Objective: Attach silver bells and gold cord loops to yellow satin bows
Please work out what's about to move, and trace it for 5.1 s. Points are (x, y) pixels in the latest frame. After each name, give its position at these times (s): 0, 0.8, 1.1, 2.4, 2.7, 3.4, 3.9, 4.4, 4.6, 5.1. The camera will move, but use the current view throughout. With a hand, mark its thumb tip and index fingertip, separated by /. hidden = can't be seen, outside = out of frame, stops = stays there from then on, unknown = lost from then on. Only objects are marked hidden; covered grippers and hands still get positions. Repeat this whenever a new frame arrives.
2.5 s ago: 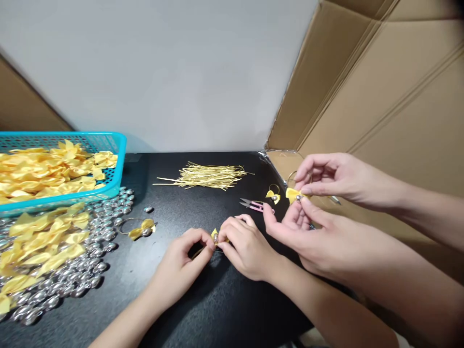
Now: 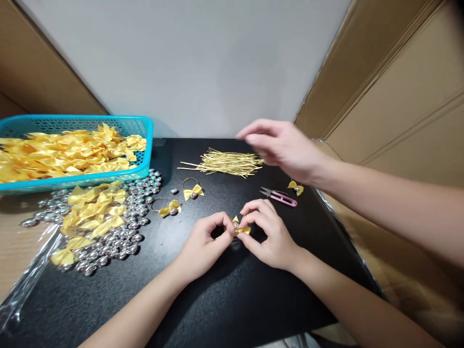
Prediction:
yellow satin bow with silver bell and gold loop: (239, 226) (238, 225) (237, 222) (238, 223) (238, 223) (239, 219) (231, 210) (234, 210) (235, 208) (231, 206)
pink thread snips: (280, 197) (280, 197) (280, 197) (280, 197) (280, 197) (280, 197) (276, 195) (265, 210) (244, 218) (248, 220)
left hand: (236, 229)/(231, 240) (233, 229)/(232, 237) (233, 230)/(232, 238) (230, 229)/(229, 237) (235, 228)/(232, 238) (235, 224)/(233, 234) (225, 214)/(225, 224) (231, 216)/(230, 224) (231, 217)/(231, 225) (225, 218)/(227, 225)
right hand: (246, 226)/(247, 225) (238, 232)/(238, 231) (242, 227)/(244, 233) (243, 226)/(244, 223) (243, 223)/(244, 228) (243, 219)/(246, 227) (275, 194)/(277, 197) (274, 200)/(266, 214) (254, 216)/(245, 233) (254, 216)/(255, 233)

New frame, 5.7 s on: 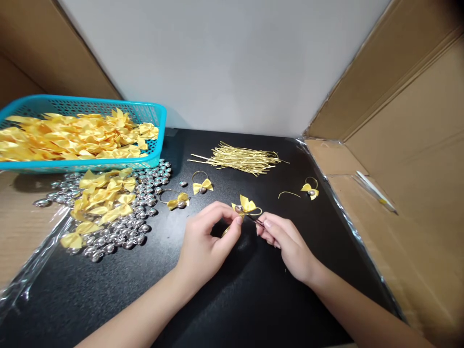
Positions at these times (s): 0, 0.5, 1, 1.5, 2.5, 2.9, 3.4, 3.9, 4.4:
yellow satin bow with silver bell and gold loop: (244, 206) (245, 207) (245, 209) (253, 219) (266, 212) (251, 219) (247, 216) stops
pink thread snips: (260, 222) (257, 221) (273, 194) (274, 195) (276, 199) stops
left hand: (237, 219)/(239, 227) (238, 220)/(241, 229) (240, 216)/(237, 225) (249, 222)/(246, 230) (243, 224)/(239, 217) (243, 227)/(241, 220) (243, 229)/(242, 226) (248, 229)/(242, 225) (247, 228)/(241, 225)
right hand: (262, 217)/(261, 238) (260, 219)/(262, 240) (273, 198)/(273, 197) (261, 218)/(257, 200) (266, 209)/(267, 210) (262, 220)/(258, 211) (273, 210)/(271, 213) (265, 221)/(263, 226) (263, 225)/(261, 219)

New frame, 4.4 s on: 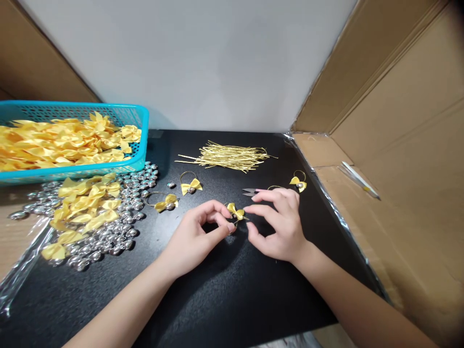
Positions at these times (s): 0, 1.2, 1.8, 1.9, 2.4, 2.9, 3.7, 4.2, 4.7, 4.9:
yellow satin bow with silver bell and gold loop: (236, 213) (235, 212) (233, 211) (235, 212) (234, 212) (236, 212) (236, 218) (235, 217) (235, 217) (226, 215)
left hand: (235, 224)/(229, 222) (232, 222)/(226, 221) (234, 224)/(228, 223) (235, 224)/(228, 222) (206, 210)/(206, 214) (228, 217)/(228, 212) (224, 215)/(220, 230) (236, 222)/(236, 222) (233, 217)/(234, 227) (225, 209)/(222, 221)
right hand: (250, 220)/(248, 214) (269, 190)/(267, 196) (233, 226)/(233, 223) (241, 218)/(241, 225) (269, 189)/(267, 186) (244, 212)/(245, 219) (243, 217)/(246, 226) (243, 221)/(243, 226) (241, 221)/(244, 230) (241, 229)/(237, 213)

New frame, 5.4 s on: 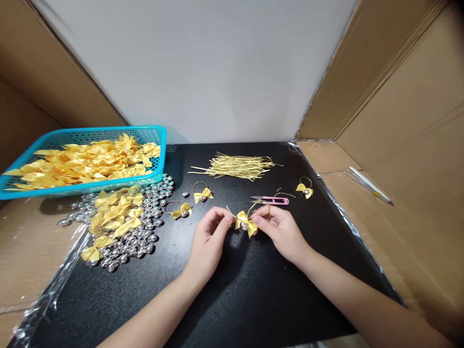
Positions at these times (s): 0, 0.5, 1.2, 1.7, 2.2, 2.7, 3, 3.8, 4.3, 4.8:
yellow satin bow with silver bell and gold loop: (246, 224) (248, 226) (244, 228) (246, 227) (243, 226) (236, 221) (239, 225) (245, 230) (244, 229) (249, 227)
left hand: (233, 215)/(233, 223) (252, 230)/(247, 230) (246, 224)/(245, 232) (248, 223)/(245, 233) (241, 217)/(237, 228) (235, 211)/(232, 225) (243, 216)/(235, 229) (246, 221)/(239, 231) (248, 221)/(239, 233) (251, 225)/(239, 236)
right hand: (251, 218)/(253, 221) (252, 218)/(253, 221) (256, 224)/(253, 230) (255, 224)/(254, 229) (256, 226)/(257, 226) (273, 205)/(274, 215) (264, 210)/(266, 187) (249, 226)/(254, 224) (269, 215)/(266, 211) (251, 231)/(250, 230)

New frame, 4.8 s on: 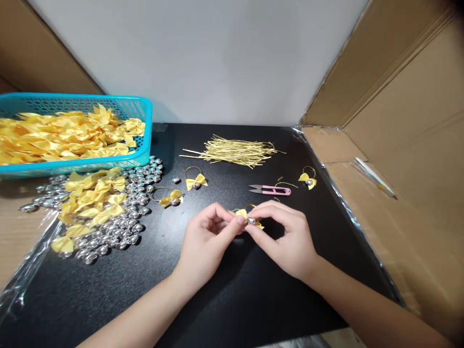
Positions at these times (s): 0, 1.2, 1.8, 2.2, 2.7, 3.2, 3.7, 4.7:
yellow satin bow with silver bell and gold loop: (248, 219) (244, 214) (241, 215) (241, 219) (240, 221) (244, 219) (238, 219) (241, 223)
left hand: (250, 218)/(236, 229) (241, 225)/(240, 234) (238, 221)/(230, 218) (239, 222)/(234, 221) (240, 220)/(234, 213) (242, 220)/(237, 215) (236, 220)/(233, 210) (235, 218)/(234, 216)
right hand: (249, 224)/(249, 224) (253, 214)/(254, 221) (255, 217)/(254, 224) (251, 217)/(251, 223) (249, 220)/(246, 223) (255, 215)/(252, 221) (253, 227)/(250, 221) (253, 221)/(251, 217)

